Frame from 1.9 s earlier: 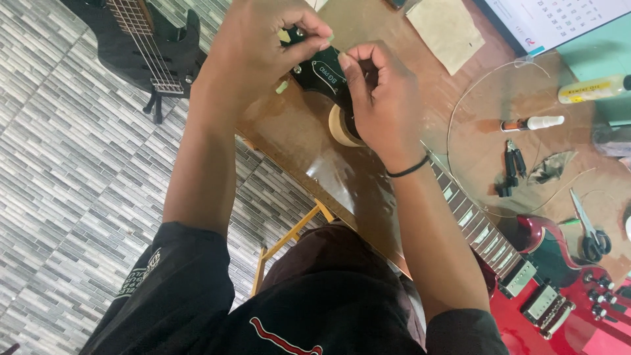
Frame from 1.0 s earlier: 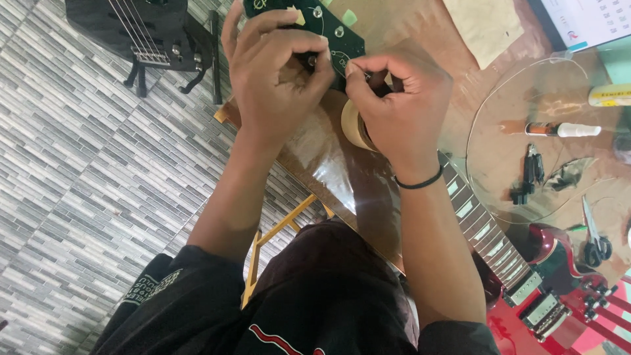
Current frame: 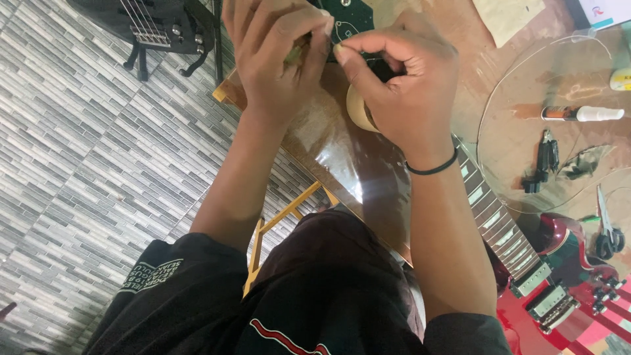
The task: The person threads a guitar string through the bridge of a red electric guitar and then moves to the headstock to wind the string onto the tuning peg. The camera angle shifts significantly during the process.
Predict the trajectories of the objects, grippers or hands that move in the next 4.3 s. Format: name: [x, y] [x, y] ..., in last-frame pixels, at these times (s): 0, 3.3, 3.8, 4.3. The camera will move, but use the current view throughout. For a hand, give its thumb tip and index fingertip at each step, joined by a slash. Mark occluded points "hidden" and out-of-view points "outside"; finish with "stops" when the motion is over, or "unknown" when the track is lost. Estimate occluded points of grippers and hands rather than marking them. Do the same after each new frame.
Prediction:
thin metal guitar string: [335, 37] [381, 49] [398, 80] [400, 74]
left hand: [324, 18]/[326, 25] [413, 114]/[414, 88] [388, 78]/[382, 93] [384, 74]/[377, 90]

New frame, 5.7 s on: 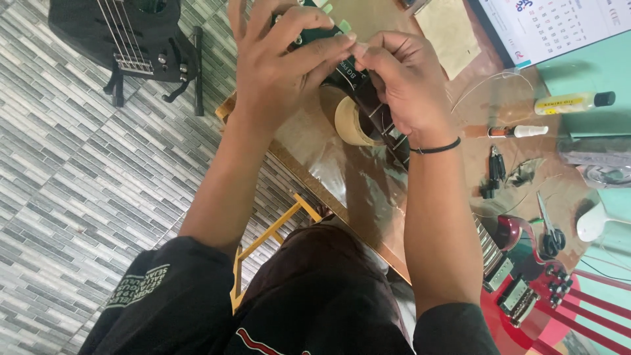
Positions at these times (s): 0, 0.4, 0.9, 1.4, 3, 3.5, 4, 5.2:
left hand: [351, 39]/[347, 42] [348, 37]/[345, 40] [344, 49]/[348, 43] [338, 55]/[331, 31] [321, 50]/[311, 20] unknown
right hand: [358, 44]/[361, 68] [359, 53]/[359, 51] [356, 61]/[352, 61] [364, 54]/[364, 62] [359, 48]/[362, 50] [360, 44]/[361, 46] [361, 41]/[361, 44] [359, 35]/[364, 44]

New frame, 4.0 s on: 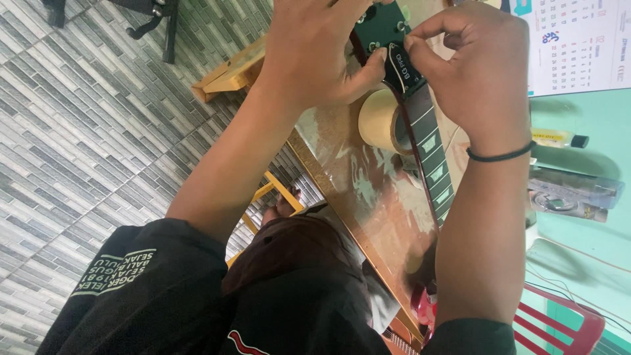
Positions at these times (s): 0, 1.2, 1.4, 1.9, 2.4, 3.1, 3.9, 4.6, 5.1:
thin metal guitar string: [405, 36] [404, 26] [402, 22] [408, 19] [412, 31] [420, 28] [412, 14] [436, 3] [431, 16]
left hand: [383, 45]/[381, 3] [403, 60]/[399, 17] [398, 56]/[401, 16] [401, 12]/[399, 17] [432, 33]/[402, 32] [448, 18]/[440, 21] outside outside/[437, 4] [428, 32]/[419, 24]
right hand: [415, 37]/[415, 41] [414, 30]/[415, 42] [408, 27]/[414, 36] [405, 24]/[405, 38] [405, 28]/[408, 52] [402, 35]/[391, 40] [413, 34]/[406, 51] [435, 8]/[418, 27] outside

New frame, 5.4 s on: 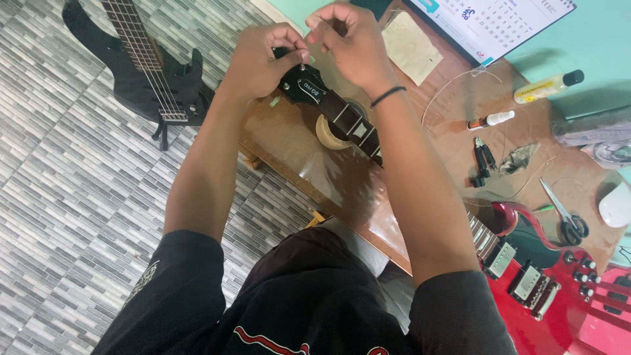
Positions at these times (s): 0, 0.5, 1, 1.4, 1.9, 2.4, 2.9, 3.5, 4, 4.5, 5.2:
thin metal guitar string: [306, 47] [305, 59] [305, 62] [298, 48] [298, 44] [299, 37] [299, 41] [305, 48] [309, 39] [305, 38] [301, 43]
left hand: [307, 49]/[303, 55] [307, 46]/[306, 51] [298, 48]/[295, 54] [293, 42]/[290, 50] [295, 28]/[295, 33] [296, 24]/[296, 29] [295, 29]/[292, 37] [301, 51]/[311, 60] [309, 59]/[312, 53] [309, 59]/[302, 52] [306, 53]/[298, 55]
right hand: [309, 19]/[310, 32] [332, 103]/[333, 86] [323, 74]/[323, 74] [318, 49]/[305, 45] [301, 56]/[303, 55] [301, 36]/[304, 47] [297, 40]/[302, 49] [306, 37]/[300, 41] [309, 17]/[309, 23] [309, 15]/[309, 26] [303, 20]/[301, 25]

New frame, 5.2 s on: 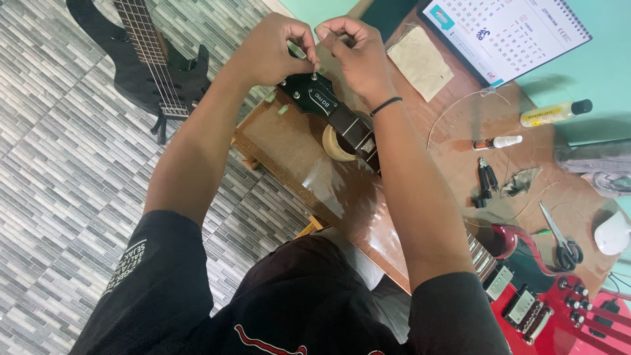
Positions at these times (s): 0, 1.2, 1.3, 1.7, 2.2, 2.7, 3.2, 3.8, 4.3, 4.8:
thin metal guitar string: [317, 53] [316, 67] stops
right hand: [321, 30]/[318, 35] [331, 78]/[319, 67] [329, 78]/[319, 68] [329, 73]/[321, 72] [321, 65]/[333, 74] [323, 67]/[336, 79] [324, 64]/[335, 80] [329, 71]/[333, 78] [325, 71]/[338, 80] [325, 70]/[336, 74]

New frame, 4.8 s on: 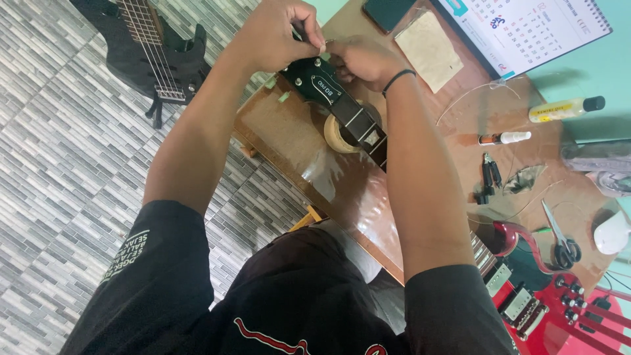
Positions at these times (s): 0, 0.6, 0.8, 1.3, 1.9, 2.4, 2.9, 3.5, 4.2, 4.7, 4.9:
left hand: [322, 48]/[312, 49] [322, 49]/[310, 47] [319, 51]/[310, 47] [322, 43]/[313, 40] [328, 40]/[312, 44] [327, 38]/[309, 46] [323, 39]/[309, 44] stops
right hand: [329, 54]/[341, 58] [327, 51]/[344, 58] [329, 48]/[339, 58] [328, 75]/[329, 65] [328, 69]/[321, 58] [332, 53]/[338, 60] [329, 56]/[331, 60] [332, 53]/[330, 63] [331, 56]/[323, 61] [331, 54]/[335, 63] [329, 55]/[328, 55]

